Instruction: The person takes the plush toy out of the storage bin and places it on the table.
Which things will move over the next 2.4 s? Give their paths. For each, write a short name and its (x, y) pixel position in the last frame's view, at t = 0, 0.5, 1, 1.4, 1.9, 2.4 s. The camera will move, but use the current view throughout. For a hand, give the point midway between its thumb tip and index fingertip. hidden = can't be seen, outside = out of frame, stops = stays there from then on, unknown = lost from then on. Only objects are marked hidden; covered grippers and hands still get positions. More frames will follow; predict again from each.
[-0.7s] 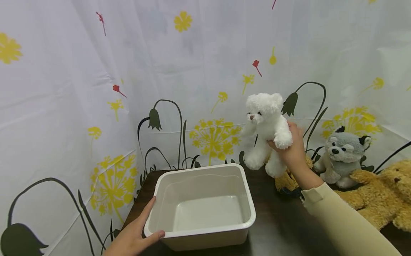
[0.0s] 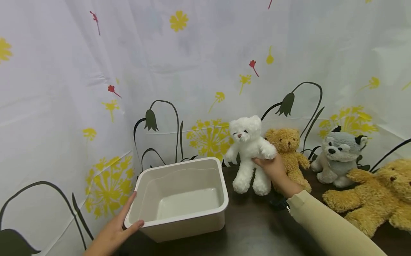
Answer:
white teddy bear: (250, 154) (240, 160) (241, 165) (241, 166) (238, 165) hidden
beige plastic storage bin: (180, 198) (170, 191) (170, 188) (170, 186) (171, 186) hidden
left hand: (133, 205) (126, 195) (126, 190) stops
right hand: (247, 151) (237, 157) (241, 162) (240, 163) (238, 164) unknown

